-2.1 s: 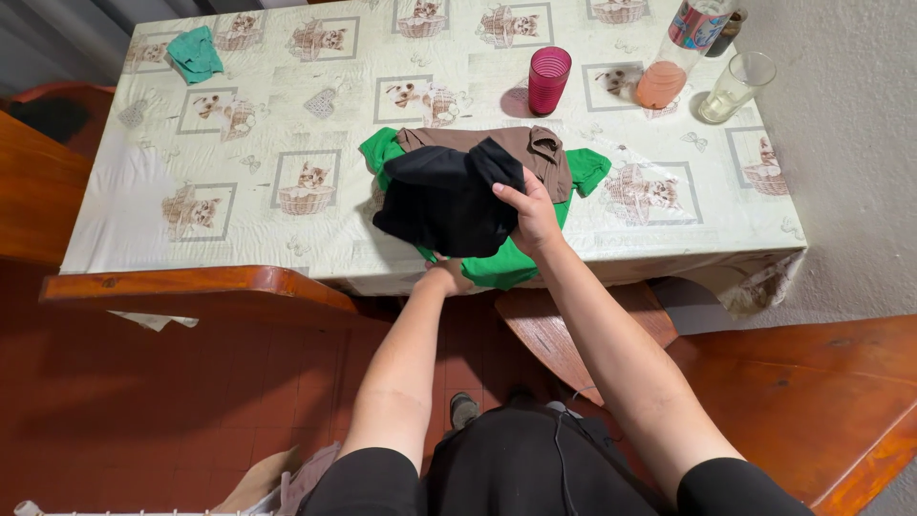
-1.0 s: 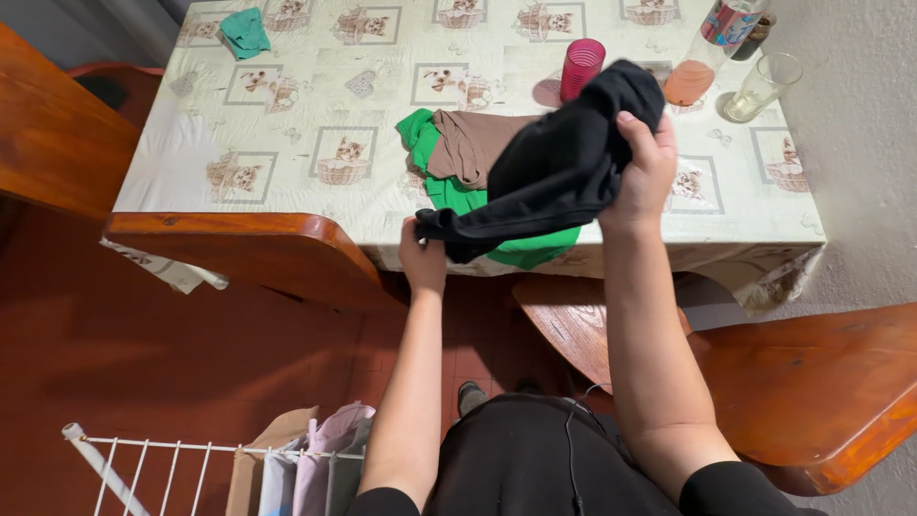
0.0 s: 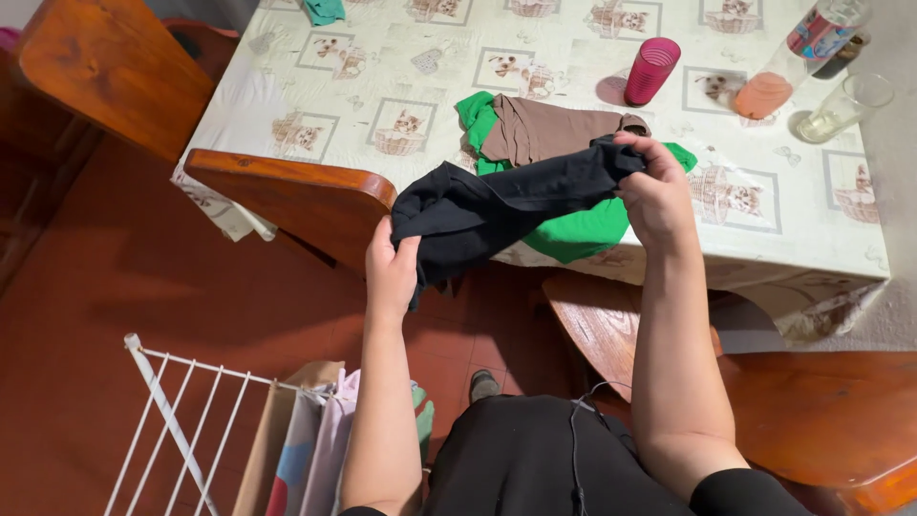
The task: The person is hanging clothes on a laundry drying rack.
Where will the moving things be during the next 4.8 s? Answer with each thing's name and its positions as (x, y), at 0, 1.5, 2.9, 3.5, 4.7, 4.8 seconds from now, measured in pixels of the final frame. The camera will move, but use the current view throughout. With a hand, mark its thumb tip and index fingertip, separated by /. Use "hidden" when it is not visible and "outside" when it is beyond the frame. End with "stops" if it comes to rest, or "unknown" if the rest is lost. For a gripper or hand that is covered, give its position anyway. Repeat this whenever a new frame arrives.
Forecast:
black printed T-shirt: (504, 204) (493, 270) outside outside outside outside
left hand: (416, 229)/(416, 225) (431, 355)/(423, 344) outside outside outside outside
right hand: (626, 183)/(622, 140) (544, 150)/(540, 158) (306, 389)/(323, 387) (239, 481)/(240, 473) (181, 480)/(177, 465) (196, 473)/(194, 458)

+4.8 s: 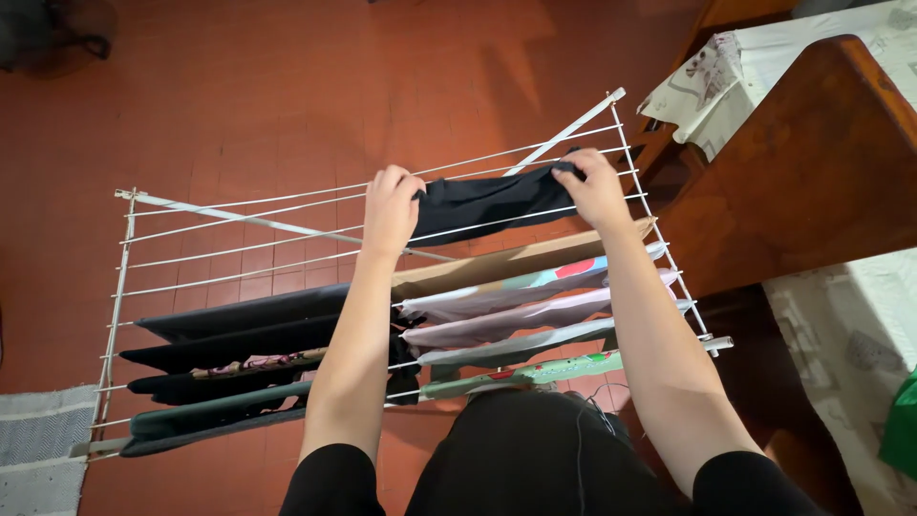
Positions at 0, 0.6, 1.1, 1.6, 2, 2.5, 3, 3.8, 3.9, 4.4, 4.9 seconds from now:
black printed T-shirt: (490, 204) (490, 211) (485, 216) (451, 210) (457, 208) (467, 202) (466, 200) (466, 191) (468, 191) (494, 192) (484, 193)
left hand: (416, 197)/(421, 190) (421, 194)/(429, 193) (426, 211)/(423, 208) (455, 173)/(454, 170) (453, 166)/(451, 160) (453, 169)/(445, 159) (425, 173)/(429, 160) (446, 169)/(433, 145) (433, 179)/(421, 150) (433, 201)/(425, 192) (386, 183)/(395, 165)
right hand: (557, 172)/(562, 165) (558, 189)/(553, 180) (551, 195)/(546, 187) (477, 205)/(487, 173) (455, 200)/(461, 198) (476, 166)/(477, 171) (479, 155)/(481, 161) (527, 181)/(528, 176) (539, 173)/(541, 166) (523, 169)/(548, 126) (598, 158)/(590, 149)

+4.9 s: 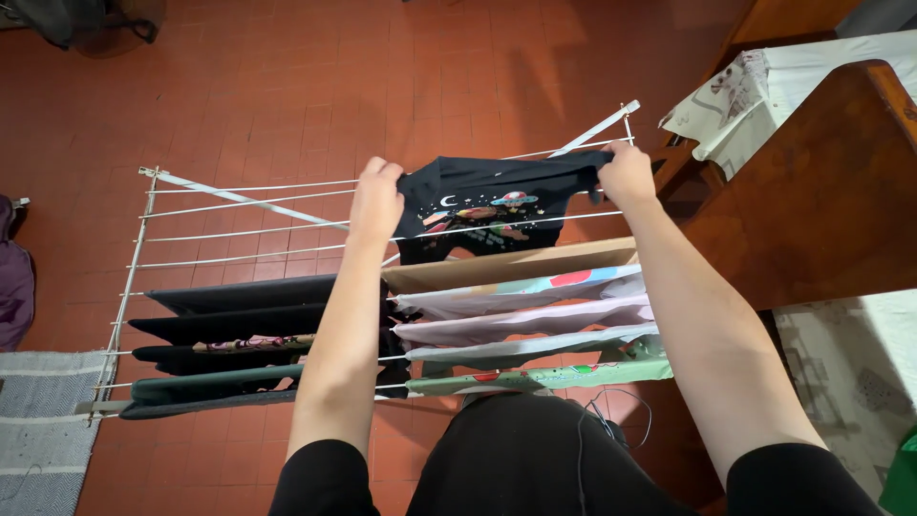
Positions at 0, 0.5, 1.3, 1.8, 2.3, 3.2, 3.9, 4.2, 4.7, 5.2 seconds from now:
black printed T-shirt: (490, 202) (503, 174) (507, 221) (516, 215) (512, 222) (521, 223) (521, 228) (517, 229) (525, 230) (542, 226)
left hand: (392, 191)/(401, 173) (382, 168)/(384, 152) (452, 244)/(432, 230) (437, 219)/(415, 225) (420, 220)/(402, 228) (420, 238)/(415, 231) (431, 241)/(422, 226) (439, 250)/(418, 223) (443, 252)/(427, 226) (447, 256)/(436, 230)
right hand: (608, 169)/(600, 159) (619, 117)/(624, 116) (571, 227)/(571, 200) (562, 214)/(587, 207) (597, 196)/(612, 200) (622, 203)/(626, 189) (617, 211)/(614, 201) (610, 212)/(611, 201) (623, 223)/(633, 201) (592, 254)/(610, 232)

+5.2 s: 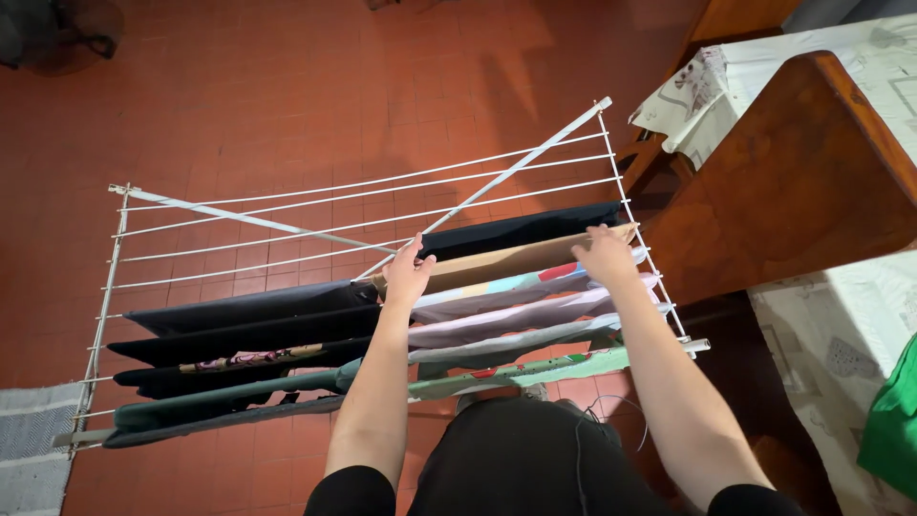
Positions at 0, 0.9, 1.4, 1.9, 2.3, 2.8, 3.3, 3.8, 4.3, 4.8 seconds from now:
left hand: (434, 259)/(420, 234) (479, 260)/(470, 237) (540, 293)/(538, 266) (625, 317)/(626, 287) (709, 352)/(720, 326) (820, 406)/(836, 377) (874, 445)/(895, 417) (912, 437)/outside outside (901, 369)/outside
right hand: (576, 248)/(592, 226) (559, 271)/(574, 248) (593, 288)/(604, 267) (681, 311)/(690, 293) (780, 355)/(795, 339) outside outside outside outside outside

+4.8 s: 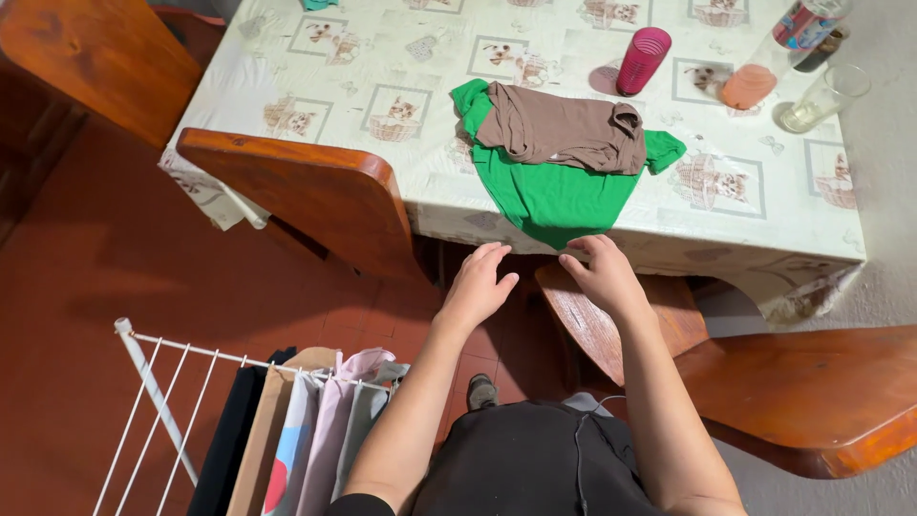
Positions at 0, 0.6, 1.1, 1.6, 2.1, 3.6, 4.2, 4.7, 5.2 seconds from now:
brown shirt: (562, 130) (562, 130) (562, 130) (562, 130) (562, 130) (558, 138) (555, 171) (530, 199) (515, 255)
left hand: (514, 277)/(505, 247) (522, 243)/(514, 215) (510, 236)/(511, 205) (498, 240)/(509, 213) (501, 241)/(510, 215) (509, 240)/(509, 212) (536, 192)/(532, 165) (500, 184)/(496, 168) (490, 211)/(497, 201)
right hand: (563, 258)/(571, 245) (581, 250)/(580, 238) (578, 245)/(582, 216) (588, 225)/(581, 221) (593, 179)/(596, 170) (632, 137)/(627, 126) (596, 123)/(590, 111) (567, 161)/(573, 143) (544, 221)/(533, 210)

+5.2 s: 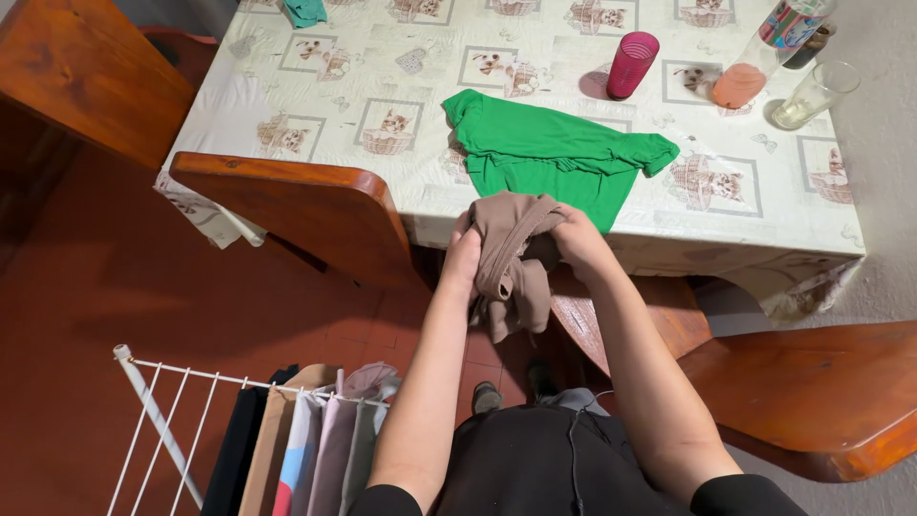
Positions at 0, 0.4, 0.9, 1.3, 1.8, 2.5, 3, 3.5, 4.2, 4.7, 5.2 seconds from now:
brown shirt: (512, 258) (527, 285) (568, 272) (562, 300) (564, 282) (515, 341) (450, 443) outside outside outside outside
left hand: (485, 214)/(492, 204) (513, 260)/(528, 264) (584, 317)/(524, 246) (548, 308)/(547, 292) (515, 339)/(514, 302) (423, 421)/(432, 389) (356, 493)/(383, 449) outside outside outside outside
right hand: (540, 223)/(529, 211) (577, 212)/(560, 211) (581, 236)/(574, 240) (614, 260)/(612, 240) (618, 254)/(630, 236) (577, 234)/(605, 209) (468, 353)/(453, 341) (427, 508)/(412, 494) outside outside outside

